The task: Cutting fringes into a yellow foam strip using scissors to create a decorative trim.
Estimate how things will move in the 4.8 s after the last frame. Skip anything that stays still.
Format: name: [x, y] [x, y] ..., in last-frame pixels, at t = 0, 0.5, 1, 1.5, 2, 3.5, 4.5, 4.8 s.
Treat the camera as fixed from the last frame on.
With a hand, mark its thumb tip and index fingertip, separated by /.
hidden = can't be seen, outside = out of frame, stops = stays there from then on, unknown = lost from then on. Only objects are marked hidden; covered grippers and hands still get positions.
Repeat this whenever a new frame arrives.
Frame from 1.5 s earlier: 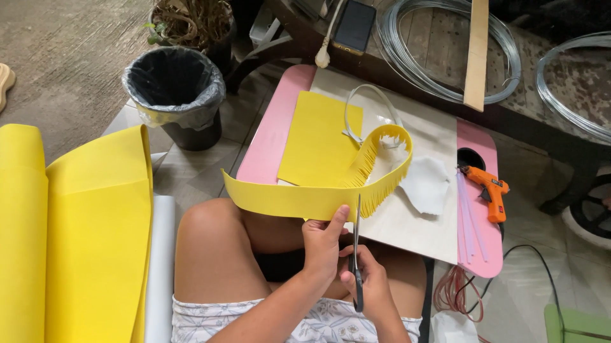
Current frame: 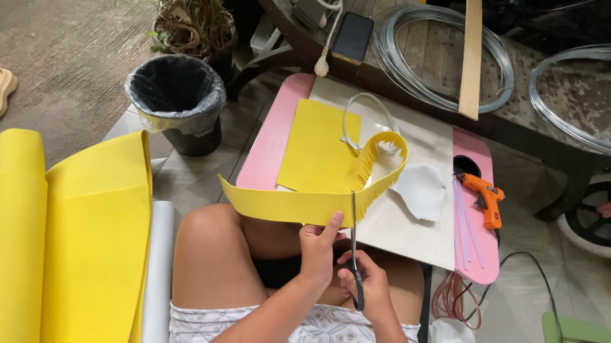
yellow fringed foam strip: [343, 204] [346, 204] [344, 203] [344, 203] [337, 204] [342, 206] [348, 216] [349, 219]
left hand: [338, 216]/[342, 219] [339, 215]/[342, 220] [339, 215]/[342, 218] [340, 214]/[342, 220] [336, 216]/[340, 218] [342, 219]/[343, 223] [345, 228]/[347, 233] [347, 233]/[347, 244]
right hand: [337, 268]/[341, 262] [335, 271]/[338, 258] [338, 274]/[338, 261] [336, 275]/[339, 264] [331, 272]/[340, 268] [332, 277]/[338, 260] [344, 268]/[342, 252] [347, 265]/[343, 247]

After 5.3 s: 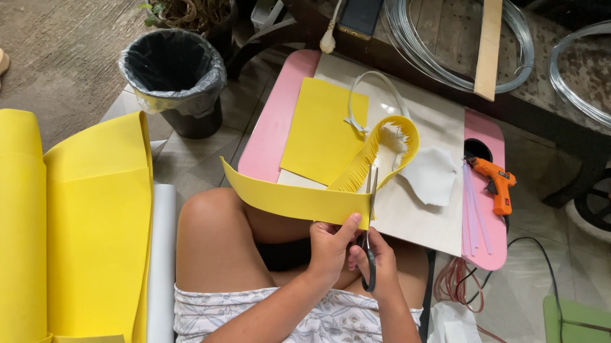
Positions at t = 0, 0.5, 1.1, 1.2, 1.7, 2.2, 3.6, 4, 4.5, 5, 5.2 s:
yellow fringed foam strip: [358, 204] [357, 201] [374, 204] [376, 207] [353, 216] [356, 207] [349, 198] stops
black-handled scissors: [368, 232] [367, 229] [373, 228] [371, 228] [366, 235] [368, 236] [363, 245] [364, 255] [362, 244] [363, 249] [362, 243]
left hand: [355, 217]/[354, 230] [352, 215]/[353, 220] [310, 205]/[280, 154] [302, 213]/[272, 152] [361, 253]/[358, 240] [356, 219]/[356, 222] [351, 209]/[352, 210] stops
right hand: [352, 248]/[351, 234] [350, 244]/[348, 236] [355, 241]/[356, 236] [353, 241]/[354, 236] [351, 251]/[353, 239] [352, 251]/[353, 242] [343, 264]/[348, 259] [353, 275]/[347, 256] [342, 264]/[349, 259] [346, 267]/[347, 254] [341, 264]/[348, 257]

